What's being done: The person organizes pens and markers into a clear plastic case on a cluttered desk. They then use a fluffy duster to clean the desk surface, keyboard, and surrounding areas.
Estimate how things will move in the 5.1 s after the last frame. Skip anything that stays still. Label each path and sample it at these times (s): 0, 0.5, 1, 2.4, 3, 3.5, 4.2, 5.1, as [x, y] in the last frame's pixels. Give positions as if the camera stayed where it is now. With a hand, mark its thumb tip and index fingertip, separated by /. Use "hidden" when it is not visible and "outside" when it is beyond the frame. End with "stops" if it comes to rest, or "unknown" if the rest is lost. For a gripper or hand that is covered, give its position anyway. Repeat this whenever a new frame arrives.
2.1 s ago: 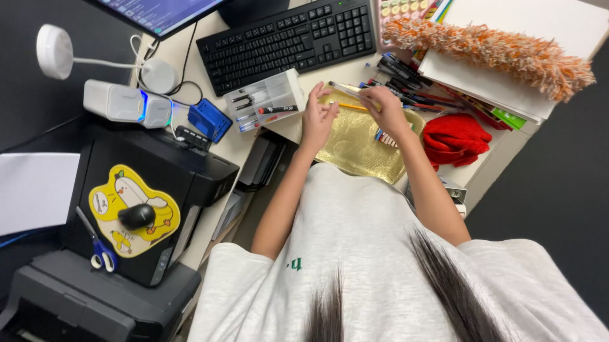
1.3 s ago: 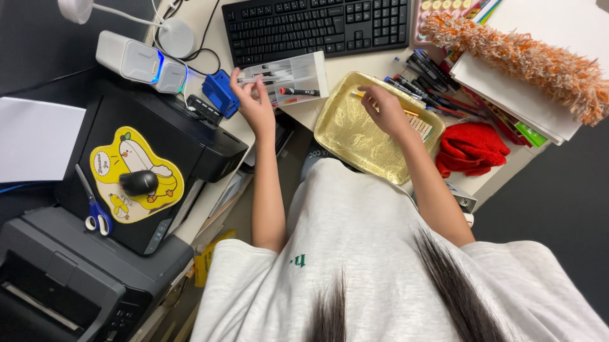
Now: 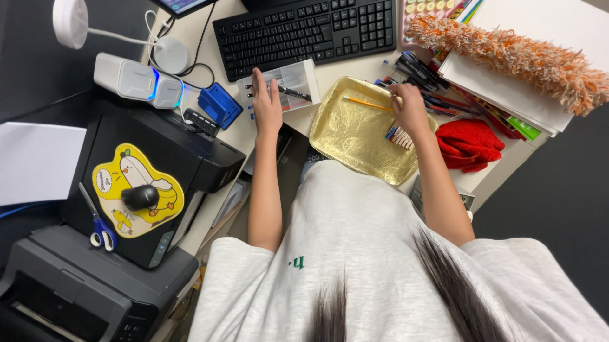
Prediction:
gray marker with black cap: hidden hidden hidden [352, 109] [267, 110] [218, 129] [262, 119] [275, 86]
clear blue ballpoint pen: hidden hidden hidden [361, 91] [305, 105] [238, 115] hidden hidden
left hand: [274, 80]/[255, 68] [294, 84]/[281, 65] [369, 110]/[374, 95] [340, 97]/[346, 95] [277, 101]/[283, 99] [221, 119]/[222, 119] [243, 107]/[250, 100] [275, 90]/[268, 82]
right hand: [393, 99]/[389, 89] [416, 87]/[429, 64] [404, 85]/[417, 72] [360, 98]/[353, 101] [330, 111]/[322, 104] [334, 110]/[329, 103] [328, 116]/[323, 110] [332, 118]/[327, 106]

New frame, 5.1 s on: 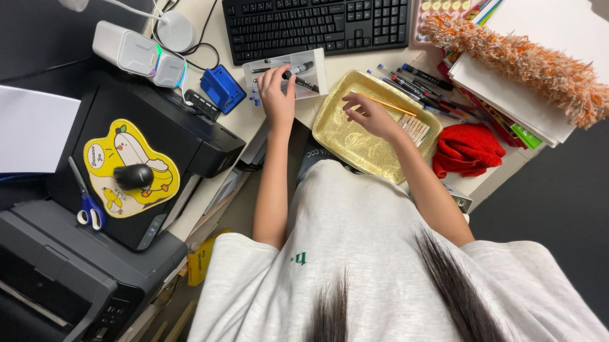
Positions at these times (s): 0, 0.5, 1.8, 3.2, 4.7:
gray marker with black cap: [293, 71] [297, 64] [300, 70] [283, 63] hidden
black marker with blue cap: [426, 77] [426, 77] [426, 77] [426, 77] [344, 80]
left hand: [293, 76]/[287, 66] [292, 70]/[288, 58] [291, 73]/[289, 67] [268, 55]/[266, 52] [324, 70]/[325, 61]
right hand: [347, 111]/[343, 99] [388, 93]/[387, 83] [407, 92]/[404, 85] [401, 96]/[401, 89] [374, 96]/[372, 80]

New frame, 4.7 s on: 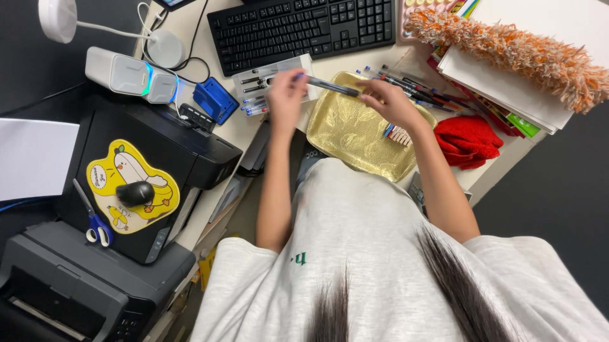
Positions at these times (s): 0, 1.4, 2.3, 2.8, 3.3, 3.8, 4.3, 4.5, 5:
black marker with red cap: hidden hidden [282, 103] [287, 101] [287, 101] [293, 98] [290, 86] [291, 87] [281, 90]
black marker with blue cap: [328, 85] [232, 95] [203, 98] [232, 87] stops
left hand: [305, 79]/[305, 70] [219, 104]/[215, 100] [195, 104]/[189, 99] [222, 90]/[216, 84] [235, 86]/[215, 76] [286, 107]/[273, 92] [286, 89]/[275, 73] [280, 88]/[269, 72] [356, 103]/[359, 96]
right hand: [359, 100]/[355, 84] [287, 95]/[287, 92] [301, 107]/[289, 94] [307, 108]/[295, 96] [314, 108]/[303, 95] [321, 109]/[313, 96] [342, 107]/[337, 94] [381, 91]/[380, 77] [407, 87]/[416, 79]

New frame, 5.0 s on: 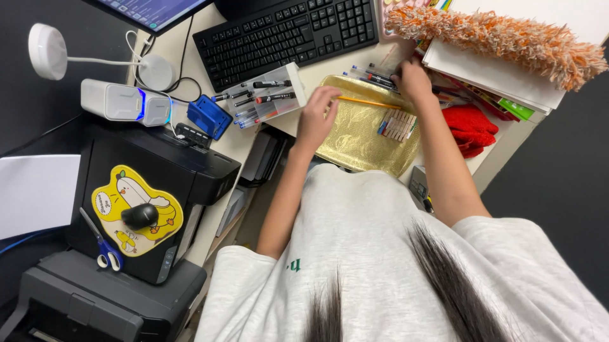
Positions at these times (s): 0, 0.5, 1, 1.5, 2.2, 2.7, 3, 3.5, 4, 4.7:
clear pen with red tip: hidden [321, 93] [232, 116] hidden hidden hidden hidden hidden hidden hidden
left hand: [339, 101]/[341, 94] [317, 87]/[322, 82] [203, 113]/[199, 110] [238, 85]/[232, 79] [224, 87]/[211, 69] [230, 79]/[213, 61] [236, 80]/[225, 64] [239, 93]/[230, 81] [254, 84]/[253, 70] [327, 102]/[332, 96]
right hand: [392, 79]/[400, 71] [331, 100]/[326, 89] [331, 95]/[329, 78] [350, 98]/[350, 82] [364, 92]/[364, 77] [358, 92]/[357, 77] [359, 94]/[359, 81] [373, 93]/[374, 79] [406, 98]/[410, 82] [391, 91]/[392, 78]

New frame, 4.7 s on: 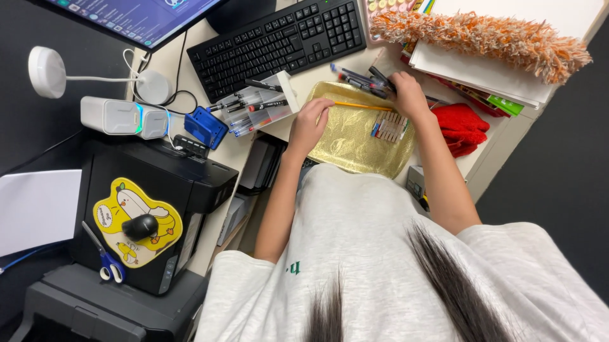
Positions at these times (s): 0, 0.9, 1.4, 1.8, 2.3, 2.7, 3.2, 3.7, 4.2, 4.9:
black marker with red cap: [267, 105] [267, 105] [267, 105] [267, 105] [267, 105] [267, 105] [267, 105] [267, 105] [265, 111] [257, 111]
gray marker with black cap: [264, 85] [264, 85] [264, 85] [264, 85] [264, 85] [264, 85] [248, 91] [246, 93] stops
black marker with blue cap: [383, 80] [337, 94] [241, 98] [255, 87] [257, 89] [239, 87] [248, 81] [244, 83] [239, 85] [239, 85]
left hand: [327, 109]/[332, 103] [320, 91]/[320, 89] [235, 103]/[227, 97] [238, 83]/[225, 72] [245, 85]/[236, 73] [231, 92]/[222, 84] [240, 97]/[238, 88] [248, 99]/[243, 87] [254, 109]/[240, 99] [238, 124]/[237, 121]
right hand: [390, 94]/[390, 81] [352, 105]/[345, 89] [336, 97]/[331, 87] [344, 106]/[340, 94] [348, 108]/[345, 96] [336, 110]/[332, 99] [247, 73]/[250, 65] [246, 81]/[242, 69] [270, 97]/[252, 74] [274, 93]/[266, 86]

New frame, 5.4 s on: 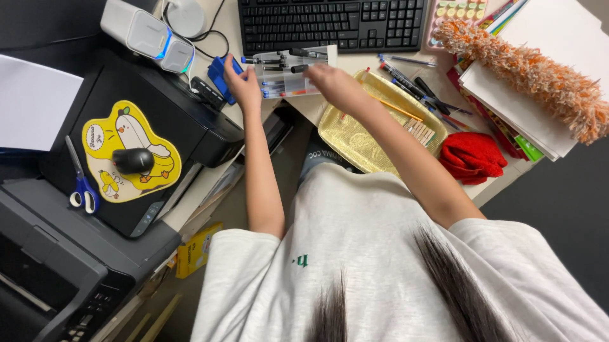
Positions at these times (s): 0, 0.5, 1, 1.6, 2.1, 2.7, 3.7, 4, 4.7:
black marker with blue cap: [262, 61] [236, 63] [275, 60] [240, 80] [265, 72] stops
bunch of blue ballpoint pens: [275, 87] [275, 87] [275, 87] [275, 87] [275, 87] [282, 96] [263, 93] [273, 69] [255, 96]
left hand: [250, 66]/[230, 54] [221, 62]/[215, 59] [282, 86]/[274, 72] [234, 77]/[229, 76] [256, 78]/[241, 70] [282, 93]/[273, 89] [249, 95]/[243, 92] [261, 100]/[258, 97] [258, 97]/[248, 85]
right hand: [310, 83]/[309, 77] [313, 104]/[298, 80] [271, 71]/[272, 67] [298, 89]/[286, 60] [318, 101]/[309, 79] [316, 112]/[306, 92] [303, 112]/[296, 102] [270, 68]/[261, 69] [262, 105]/[255, 92]

